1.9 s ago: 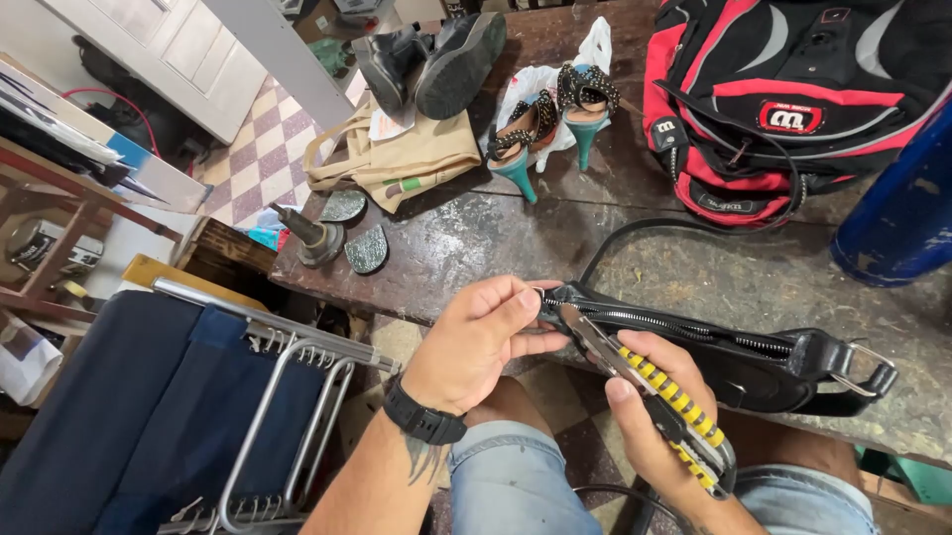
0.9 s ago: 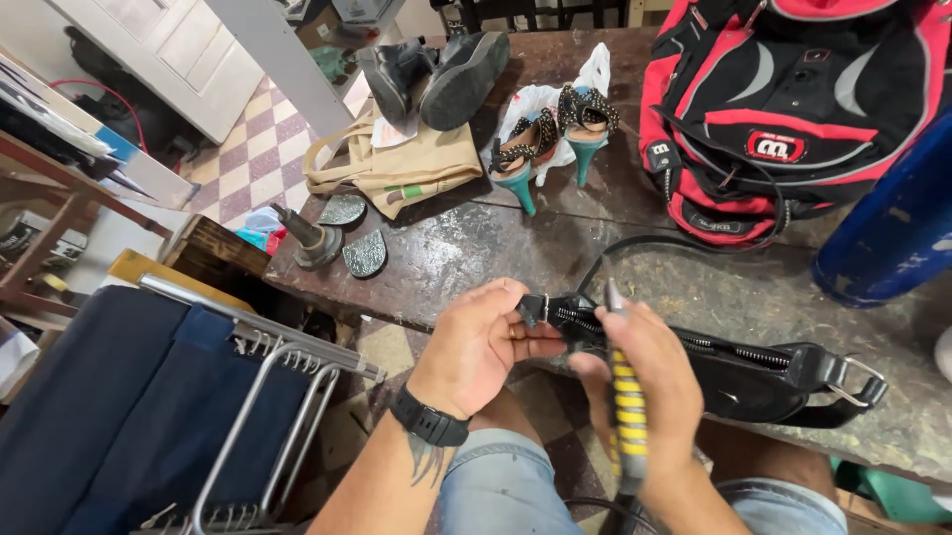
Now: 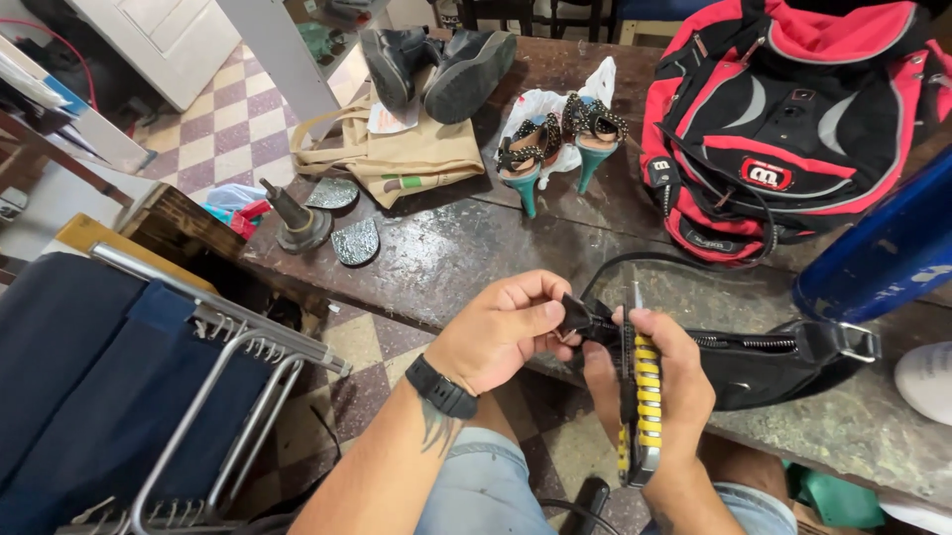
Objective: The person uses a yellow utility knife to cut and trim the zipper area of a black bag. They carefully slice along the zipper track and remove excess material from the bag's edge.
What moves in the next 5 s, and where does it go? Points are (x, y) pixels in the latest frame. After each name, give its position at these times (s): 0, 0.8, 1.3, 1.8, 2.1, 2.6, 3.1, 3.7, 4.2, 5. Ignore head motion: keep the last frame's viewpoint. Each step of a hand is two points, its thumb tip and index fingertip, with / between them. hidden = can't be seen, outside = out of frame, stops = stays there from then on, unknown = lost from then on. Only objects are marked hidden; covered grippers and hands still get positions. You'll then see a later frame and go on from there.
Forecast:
yellow and black utility knife: (641, 389) (677, 403) (719, 405) (763, 427) (735, 417) (711, 407) (711, 405) (713, 409) (705, 410) (701, 403)
black leather zipper bag: (726, 361) (739, 364) (774, 364) (810, 362) (794, 362) (769, 356) (768, 356) (768, 357) stops
left hand: (564, 310)/(564, 309) (607, 348)/(572, 336) (608, 355)/(603, 353) (640, 368)/(647, 354) (633, 387)/(632, 340) (624, 385)/(609, 299) (603, 356)/(602, 322) (600, 354)/(600, 319) (594, 351)/(596, 319) (588, 328)/(589, 334)
right hand: (594, 348)/(646, 317) (606, 356)/(658, 317) (635, 358)/(690, 320) (693, 378)/(726, 335) (669, 375)/(706, 336) (645, 368)/(686, 323) (646, 367)/(685, 324) (649, 369)/(687, 328) (642, 370)/(680, 331) (635, 364)/(670, 323)

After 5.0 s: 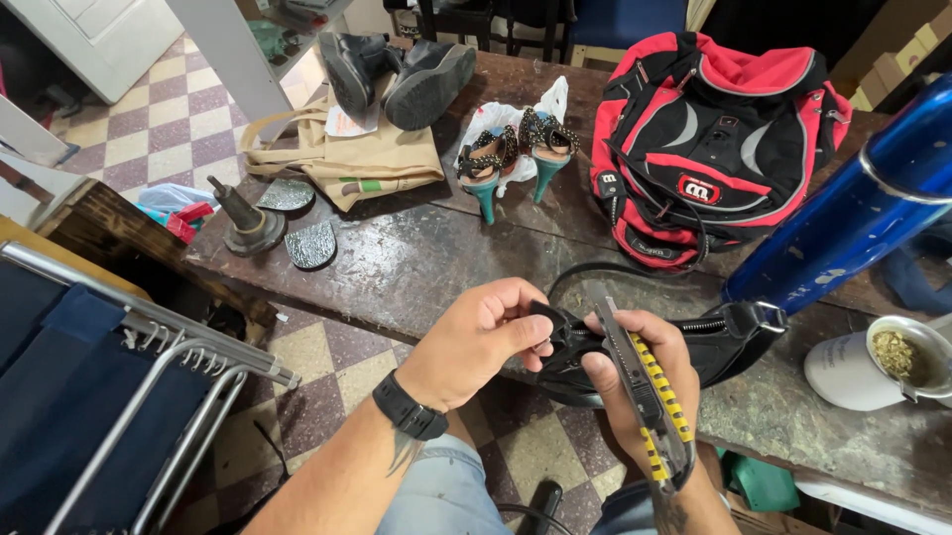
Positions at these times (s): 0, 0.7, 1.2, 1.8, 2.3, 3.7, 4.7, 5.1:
yellow and black utility knife: (649, 389) (694, 394) (718, 385) (725, 379) (663, 382) (636, 398) (747, 453) (718, 442)
black leather zipper bag: (699, 348) (605, 368) (614, 369) (616, 366) (594, 364) (565, 363) (642, 338) (650, 334)
left hand: (548, 324)/(548, 329) (646, 292)/(645, 299) (668, 280)/(639, 317) (690, 264)/(646, 296) (580, 325)/(571, 300) (531, 358)/(520, 347) (607, 337)/(597, 311) (613, 327)/(604, 299)
right hand: (590, 356)/(621, 318) (638, 356)/(658, 313) (660, 349)/(678, 305) (667, 341)/(686, 297) (611, 350)/(637, 312) (577, 370)/(612, 332) (707, 430)/(744, 386) (677, 411)/(683, 373)

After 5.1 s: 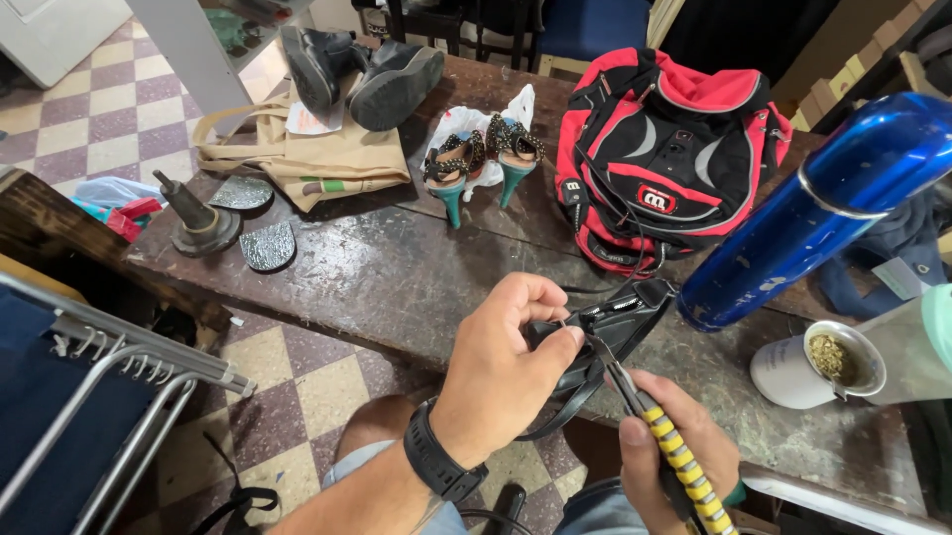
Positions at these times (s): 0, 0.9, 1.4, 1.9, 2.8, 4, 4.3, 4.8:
yellow and black utility knife: (669, 443) (632, 451) (689, 438) (696, 444) (678, 439) (681, 442) (674, 448) (673, 449)
right hand: (632, 414)/(638, 376) (605, 419)/(620, 389) (637, 405)/(644, 372) (649, 412)/(648, 379) (639, 411)/(642, 379) (640, 406)/(644, 371) (633, 415)/(642, 380) (630, 416)/(641, 383)

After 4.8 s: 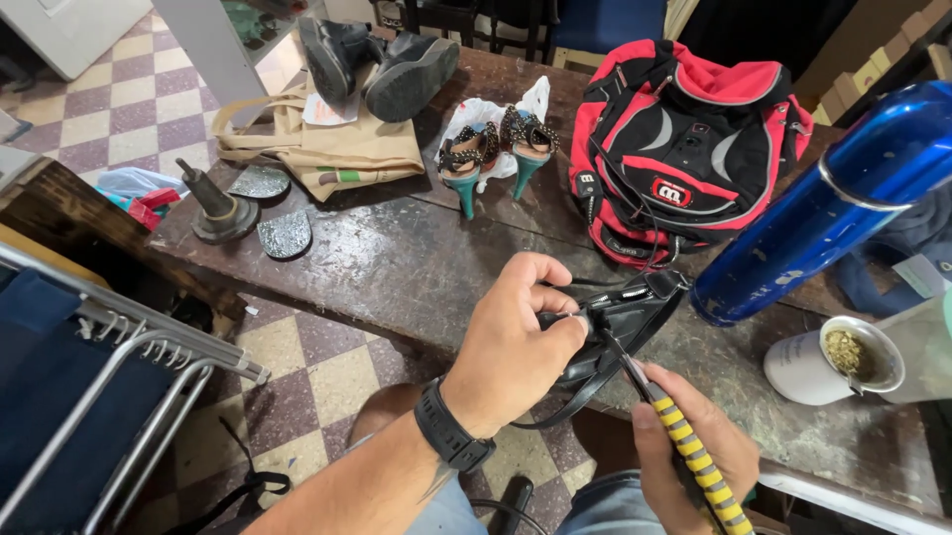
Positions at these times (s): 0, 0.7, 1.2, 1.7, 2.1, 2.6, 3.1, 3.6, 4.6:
yellow and black utility knife: (683, 437) (702, 447) (644, 442) (639, 453) (641, 447) (698, 439) (668, 440) (775, 425) (660, 405)
black leather zipper bag: (622, 324) (627, 327) (631, 323) (636, 323) (636, 322) (635, 324) (634, 323) (629, 340) (602, 334)
left hand: (579, 321)/(569, 288) (582, 328)/(568, 291) (586, 334)/(572, 295) (587, 339)/(570, 301) (586, 347)/(571, 311) (581, 347)/(570, 309) (578, 348)/(567, 311) (595, 333)/(580, 294) (554, 334)/(548, 313)
right hand: (640, 404)/(652, 371) (662, 415)/(678, 383) (615, 405)/(632, 373) (610, 404)/(627, 371) (619, 394)/(631, 361) (656, 409)/(669, 369) (622, 390)/(635, 360) (731, 401)/(786, 327) (586, 344)/(641, 316)

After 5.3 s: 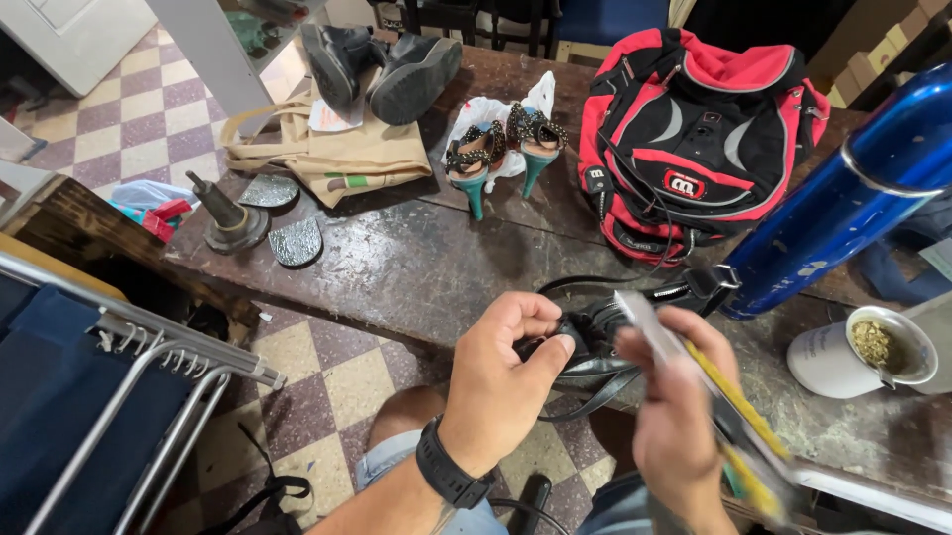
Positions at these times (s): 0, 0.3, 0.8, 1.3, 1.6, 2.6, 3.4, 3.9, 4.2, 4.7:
yellow and black utility knife: (711, 407) (683, 453) (650, 441) (688, 429) (660, 438) (686, 436) (666, 447) (627, 416) (683, 432) (705, 456)
black leather zipper bag: (601, 339) (634, 326) (636, 325) (638, 322) (639, 322) (624, 327) (631, 324) (644, 314) (629, 327) (631, 332)
left hand: (562, 341)/(557, 319) (570, 338)/(564, 317) (569, 341)/(564, 317) (558, 334)/(550, 310) (558, 333)/(548, 309) (550, 337)/(544, 311) (548, 336)/(540, 308) (560, 343)/(557, 319) (575, 376)/(578, 316) (587, 322)/(570, 309)
right hand: (668, 356)/(669, 315) (643, 434)/(680, 391) (608, 398)/(619, 368) (646, 388)/(646, 360) (632, 403)/(646, 373) (651, 406)/(678, 361) (629, 403)/(635, 373) (586, 353)/(598, 334) (634, 372)/(683, 365) (679, 428)/(685, 387)

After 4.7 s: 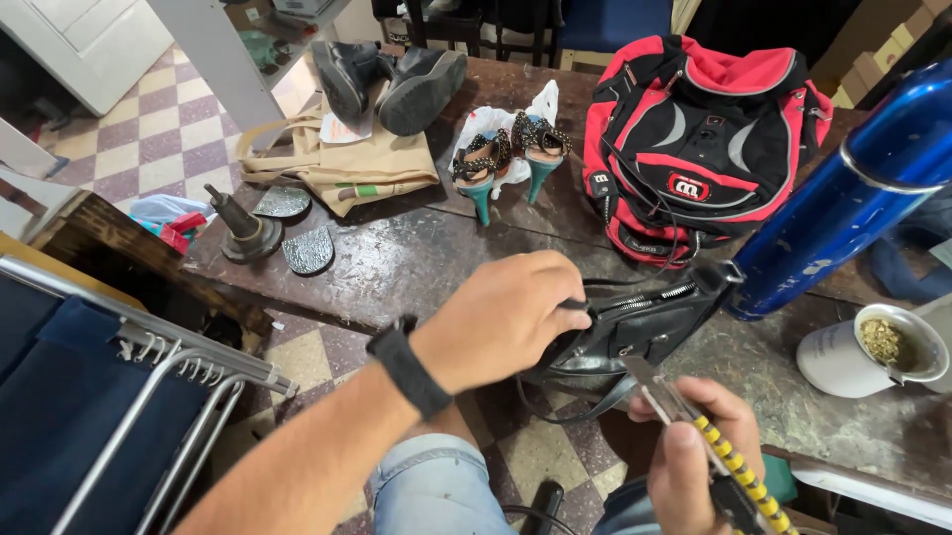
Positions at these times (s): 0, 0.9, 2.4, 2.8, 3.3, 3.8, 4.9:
yellow and black utility knife: (711, 452) (725, 378) (649, 383) (631, 484) (626, 429) (622, 385) (593, 337)
black leather zipper bag: (634, 330) (610, 334) (633, 320) (645, 328) (643, 347) (650, 320) (610, 307)
left hand: (591, 321)/(574, 309) (622, 277)/(575, 285) (664, 281)/(637, 294) (662, 282)/(631, 303) (657, 280)/(632, 302) (670, 290)/(638, 314) (477, 306)/(501, 315)
right hand: (684, 424)/(690, 384) (670, 358)/(667, 323) (661, 322)/(667, 328) (618, 411)/(617, 430) (641, 478)/(622, 463) (648, 356)/(655, 345) (539, 322)/(529, 289)

